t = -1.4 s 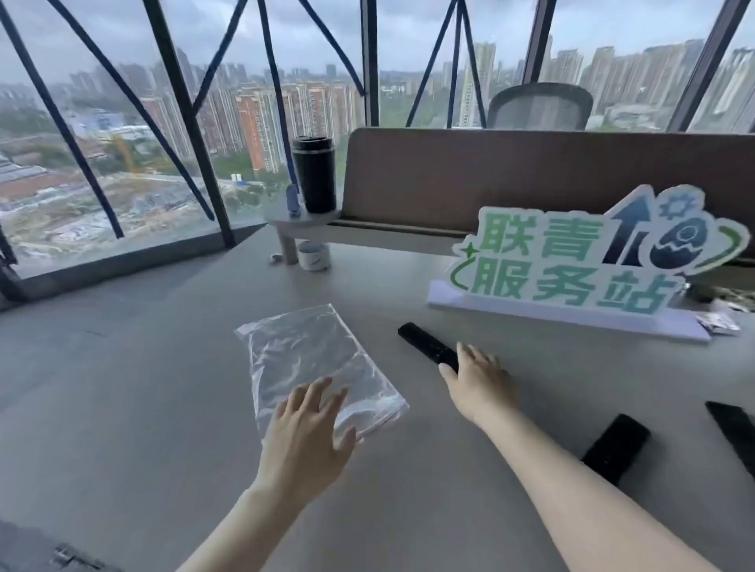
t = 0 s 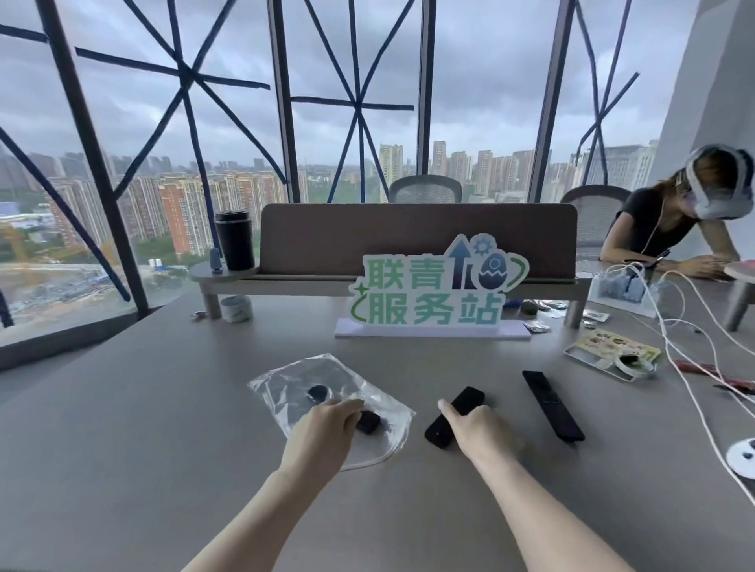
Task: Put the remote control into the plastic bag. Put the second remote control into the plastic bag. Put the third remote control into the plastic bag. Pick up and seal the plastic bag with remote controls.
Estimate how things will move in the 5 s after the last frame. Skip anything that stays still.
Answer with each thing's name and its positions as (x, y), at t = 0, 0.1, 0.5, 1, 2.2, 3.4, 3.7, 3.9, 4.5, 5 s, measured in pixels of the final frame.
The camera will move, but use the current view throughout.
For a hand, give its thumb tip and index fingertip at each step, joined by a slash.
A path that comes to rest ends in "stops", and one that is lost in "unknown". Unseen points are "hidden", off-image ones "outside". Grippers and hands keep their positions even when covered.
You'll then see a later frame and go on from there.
clear plastic zip bag: (334, 407) (333, 409) (332, 406) (333, 412) (328, 419) (399, 429) (425, 418) (432, 423) (428, 416) (401, 405)
black remote control: (347, 409) (347, 409) (347, 409) (347, 409) (347, 409) (423, 488) (443, 480) (446, 485) (466, 498) (428, 486)
black remote control: (454, 416) (452, 415) (471, 433) (295, 403) hidden (352, 496) (376, 489) (384, 491) (366, 477) (339, 458)
black remote control: (552, 406) (552, 406) (552, 406) (552, 406) hidden (388, 459) (406, 448) (410, 449) (403, 443) (378, 430)
left hand: (356, 410)/(367, 407) (349, 414)/(360, 408) (356, 396)/(364, 403) (352, 399)/(365, 395) (347, 420)/(347, 427) (305, 333)/(307, 331) (337, 317)/(340, 319) (378, 309)/(379, 313) (394, 298)/(392, 305) (342, 286)/(344, 293)
right hand: (444, 401)/(465, 434) (433, 413)/(455, 427) (477, 435)/(491, 457) (479, 425)/(466, 428) (416, 431)/(408, 433) (443, 293)/(431, 295) (501, 287)/(510, 321) (407, 304)/(411, 280) (401, 294)/(409, 305) (435, 300)/(441, 314)

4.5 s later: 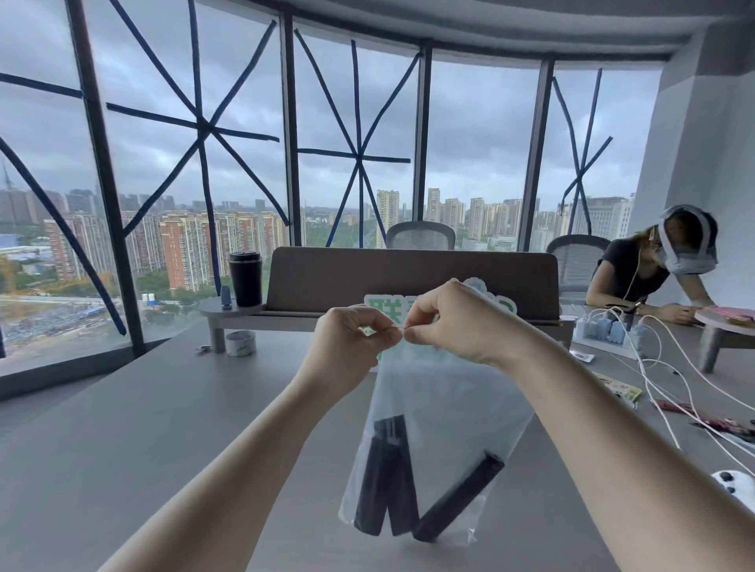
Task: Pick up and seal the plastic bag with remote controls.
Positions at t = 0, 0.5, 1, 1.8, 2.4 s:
clear plastic zip bag: (427, 434) (402, 427) (369, 421) (301, 389) (255, 393)
black remote control: (459, 496) (427, 491) (388, 485) (323, 426) hidden
black remote control: (374, 486) (349, 472) (309, 465) (259, 428) hidden
black remote control: (401, 474) (376, 464) (337, 459) (277, 418) hidden
left hand: (398, 331)/(397, 337) (353, 321)/(355, 327) (308, 316)/(311, 320) (239, 309)/(245, 305) (191, 406)/(198, 404)
right hand: (404, 328)/(411, 337) (432, 334)/(437, 346) (451, 342)/(456, 355) (352, 289)/(350, 302) (293, 414)/(291, 418)

